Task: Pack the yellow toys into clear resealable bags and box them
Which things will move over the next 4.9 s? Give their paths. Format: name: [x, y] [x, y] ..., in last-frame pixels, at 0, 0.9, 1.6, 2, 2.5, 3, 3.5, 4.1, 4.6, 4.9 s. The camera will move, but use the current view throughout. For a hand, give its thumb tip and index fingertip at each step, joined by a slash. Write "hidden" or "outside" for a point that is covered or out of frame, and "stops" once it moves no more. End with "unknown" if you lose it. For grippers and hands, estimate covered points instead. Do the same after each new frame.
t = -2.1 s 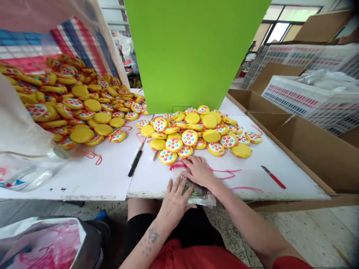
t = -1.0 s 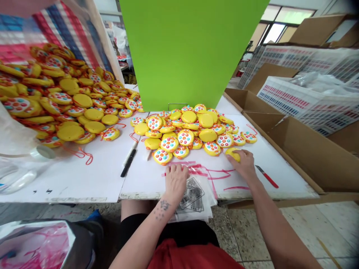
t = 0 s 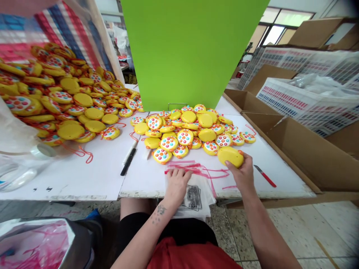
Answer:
yellow round toy: [231, 156] [188, 174] [187, 194] [186, 192] [188, 192] stops
left hand: [188, 178]/[191, 172] [188, 176]/[188, 177] [189, 175]/[187, 176] [178, 169]/[175, 167] [175, 171]/[175, 174] [174, 171]/[174, 174] [176, 171]/[176, 173] [178, 174]/[180, 173] [180, 174]/[180, 174] [179, 175]/[179, 176]
right hand: [226, 162]/[236, 153] [194, 159]/[188, 158] [200, 168]/[196, 156] [200, 165]/[197, 155] [183, 171]/[179, 165] [188, 166]/[181, 167] [186, 164]/[182, 153] [181, 163]/[174, 155] [240, 167]/[234, 157] [214, 163]/[208, 161]

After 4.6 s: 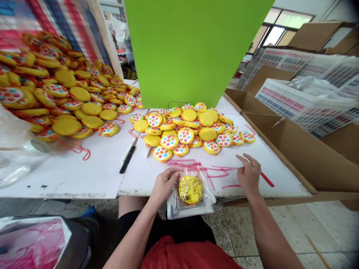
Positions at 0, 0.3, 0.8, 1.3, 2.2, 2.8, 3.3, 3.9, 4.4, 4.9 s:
yellow round toy: [190, 189] [190, 189] [190, 189] [190, 189] [190, 189] [276, 136] hidden hidden hidden hidden
yellow round toy: [208, 134] [208, 134] [208, 134] [208, 134] [208, 134] [208, 134] [211, 141] [211, 156] [191, 161] [190, 173]
clear printed plastic bag: [192, 188] [192, 188] [192, 188] [192, 188] [191, 192] [278, 134] hidden hidden hidden hidden
left hand: [180, 173]/[180, 172] [180, 173]/[179, 174] [181, 174]/[180, 173] [179, 174]/[179, 170] [178, 171]/[178, 179] [187, 175]/[187, 174] [187, 172]/[185, 170] [192, 173]/[189, 160] [191, 174]/[189, 172] [191, 172]/[190, 172]
right hand: [240, 166]/[234, 157] [215, 162]/[208, 160] [254, 169]/[252, 155] [199, 168]/[196, 168] [203, 169]/[200, 162] [217, 150]/[221, 139] [209, 157]/[209, 147] [214, 159]/[219, 150] [194, 161]/[194, 156] [228, 163]/[228, 160]

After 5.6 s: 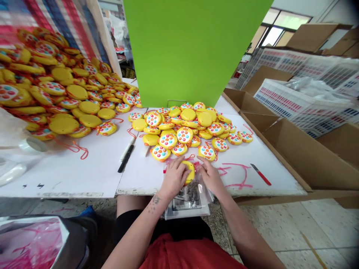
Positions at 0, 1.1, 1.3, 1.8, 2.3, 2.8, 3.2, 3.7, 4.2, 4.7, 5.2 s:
yellow round toy: [188, 172] [187, 187] [186, 187] [187, 185] [186, 189] [188, 185] [187, 190] [187, 186] stops
left hand: [189, 171]/[187, 171] [174, 167]/[175, 172] [173, 167]/[174, 170] [177, 169]/[178, 168] [176, 170]/[178, 165] [178, 170]/[181, 166] [176, 171]/[179, 170] [177, 170]/[180, 166] stops
right hand: [200, 166]/[197, 157] [185, 168]/[180, 161] [187, 166]/[181, 162] [197, 161]/[196, 153] [175, 166]/[167, 157] [190, 158]/[183, 148] [174, 166]/[164, 158] [218, 159]/[216, 157] [229, 164]/[225, 160] [228, 167]/[225, 168] [209, 166]/[206, 165]

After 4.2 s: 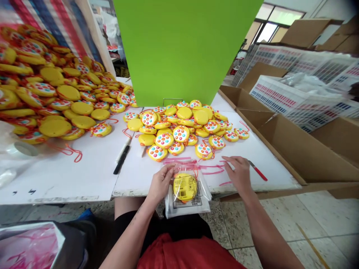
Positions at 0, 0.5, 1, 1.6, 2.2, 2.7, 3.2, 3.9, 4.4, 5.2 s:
yellow round toy: [204, 151] [204, 151] [204, 151] [204, 151] [204, 151] [204, 151] [201, 151] [209, 153] [192, 151] [183, 172]
left hand: [174, 169]/[176, 166] [174, 169]/[176, 166] [175, 171]/[176, 167] [175, 171]/[176, 166] [169, 173]/[171, 180] [176, 171]/[177, 176] [187, 210]/[191, 186] [183, 171]/[180, 169] [186, 172]/[183, 174] [183, 169]/[182, 169]
right hand: [225, 162]/[222, 158] [225, 164]/[221, 166] [206, 164]/[203, 163] [200, 168]/[198, 161] [203, 165]/[201, 167] unknown

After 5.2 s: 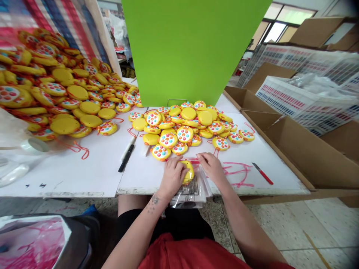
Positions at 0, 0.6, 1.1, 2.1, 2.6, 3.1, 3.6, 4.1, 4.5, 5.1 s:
yellow round toy: [187, 172] [185, 190] [186, 191] [189, 188] [188, 187] [189, 185] [203, 170] [277, 144] hidden hidden
yellow round toy: [220, 143] [220, 143] [220, 143] [220, 143] [220, 143] [220, 143] [220, 143] [220, 143] [219, 144] [206, 160]
clear printed plastic bag: [188, 188] [185, 187] [187, 191] [190, 187] [189, 186] [190, 185] [206, 169] [279, 142] hidden hidden
left hand: [187, 169]/[185, 169] [176, 163]/[173, 161] [178, 169]/[179, 171] [181, 170]/[180, 171] [179, 171]/[179, 167] [173, 172]/[173, 176] [177, 167]/[178, 174] [184, 172]/[182, 171] [185, 172]/[182, 169] [188, 171]/[187, 164]
right hand: [196, 157]/[194, 158] [198, 163]/[195, 156] [184, 166]/[177, 158] [244, 171]/[236, 162] [198, 167]/[196, 166] [205, 166]/[203, 167] [224, 157]/[224, 149] [216, 145]/[221, 136] [216, 150]/[219, 140] [207, 166]/[204, 153]

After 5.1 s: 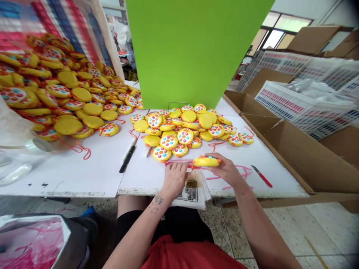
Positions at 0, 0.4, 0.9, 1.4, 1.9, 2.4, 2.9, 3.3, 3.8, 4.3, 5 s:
yellow round toy: [206, 161] [189, 169] [189, 172] [186, 187] [187, 185] [189, 190] [189, 185] stops
left hand: [188, 172]/[187, 166] [189, 173]/[188, 172] [188, 171]/[187, 171] [188, 167]/[185, 165] [181, 164]/[180, 169] [184, 171]/[190, 169] [179, 168]/[180, 167] [181, 171]/[179, 171] [181, 171]/[180, 171] [181, 170]/[180, 171] [178, 174]/[182, 172]
right hand: [207, 168]/[205, 155] [189, 159]/[183, 158] [199, 165]/[195, 155] [197, 162]/[199, 148] [201, 161]/[207, 145] [188, 164]/[180, 150] [236, 160]/[234, 157] [219, 162]/[213, 152] [242, 159]/[248, 150] [234, 155]/[232, 151] [204, 171]/[201, 169]

